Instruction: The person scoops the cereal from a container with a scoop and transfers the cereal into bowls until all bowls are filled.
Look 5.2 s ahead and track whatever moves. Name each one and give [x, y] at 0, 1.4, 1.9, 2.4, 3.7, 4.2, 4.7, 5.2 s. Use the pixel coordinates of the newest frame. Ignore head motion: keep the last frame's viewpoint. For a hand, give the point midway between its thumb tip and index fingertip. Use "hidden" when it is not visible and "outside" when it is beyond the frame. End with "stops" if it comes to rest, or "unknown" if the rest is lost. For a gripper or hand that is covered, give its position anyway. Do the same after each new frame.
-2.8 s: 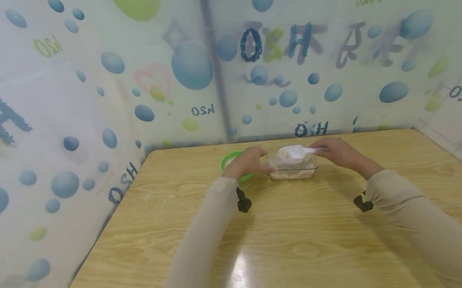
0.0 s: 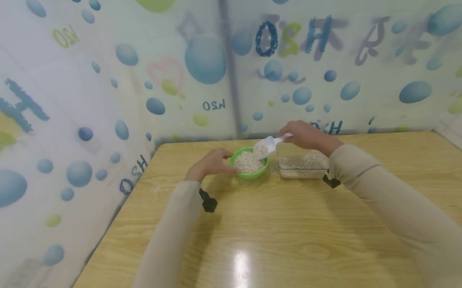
white plastic scoop: [269, 146] [265, 151] [274, 144] [297, 139] [314, 159] [310, 161] [303, 162] [300, 157]
left hand: [233, 163] [233, 163] [237, 162] [257, 156] [279, 160] stops
right hand: [278, 140] [273, 144] [284, 138] [309, 134] [321, 154] [318, 158] [312, 160] [309, 156]

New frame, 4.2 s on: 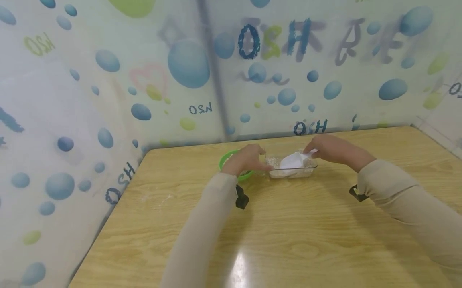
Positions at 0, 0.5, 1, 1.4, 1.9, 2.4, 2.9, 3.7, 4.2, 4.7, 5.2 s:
white plastic scoop: [296, 161] [289, 161] [286, 157] [284, 154] [282, 152] [285, 152] [291, 150] [286, 148] [264, 148] [244, 153] [239, 154]
left hand: [265, 161] [266, 161] [266, 162] [266, 162] [266, 161] [267, 161] [266, 160] [247, 153] [226, 159] [224, 165] [225, 166]
right hand: [303, 157] [298, 160] [295, 156] [293, 151] [291, 147] [295, 148] [303, 147] [298, 146] [278, 145] [255, 148] [247, 148]

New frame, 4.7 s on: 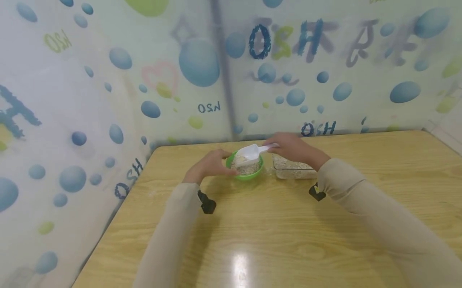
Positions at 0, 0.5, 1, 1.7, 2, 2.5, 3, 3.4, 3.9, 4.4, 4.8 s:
white plastic scoop: [252, 153] [247, 153] [251, 149] [262, 146] [263, 144] [276, 136] [305, 138] [319, 146] [321, 151] [317, 156] [314, 157]
left hand: [232, 164] [233, 165] [232, 164] [231, 164] [232, 164] [233, 162] [256, 155] [272, 157] [273, 161] unknown
right hand: [263, 148] [255, 148] [260, 143] [270, 142] [272, 139] [288, 133] [316, 133] [325, 138] [323, 140] [317, 146] [315, 149]

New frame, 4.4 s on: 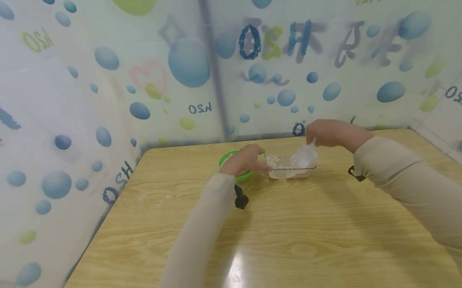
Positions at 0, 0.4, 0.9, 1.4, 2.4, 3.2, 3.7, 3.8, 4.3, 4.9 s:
white plastic scoop: [308, 155] [305, 157] [300, 158] [288, 161] [289, 158] [296, 147] [280, 146] [276, 146] [259, 150] [247, 156]
right hand: [308, 146] [306, 149] [303, 150] [293, 155] [300, 154] [308, 144] [292, 141] [288, 141] [270, 145] [255, 150]

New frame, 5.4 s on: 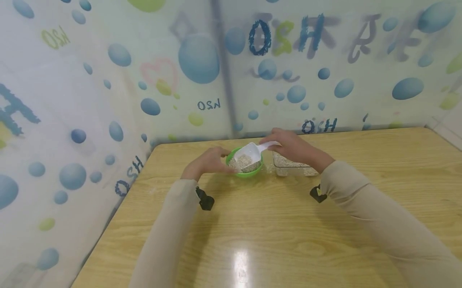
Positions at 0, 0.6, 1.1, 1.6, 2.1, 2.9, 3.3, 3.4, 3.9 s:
white plastic scoop: [252, 153] [248, 147] [250, 144] [258, 142] [267, 138] [298, 139] [308, 148] [310, 149] hidden
right hand: [260, 146] [255, 140] [256, 138] [265, 136] [275, 133] [309, 134] [319, 141] [320, 143] unknown

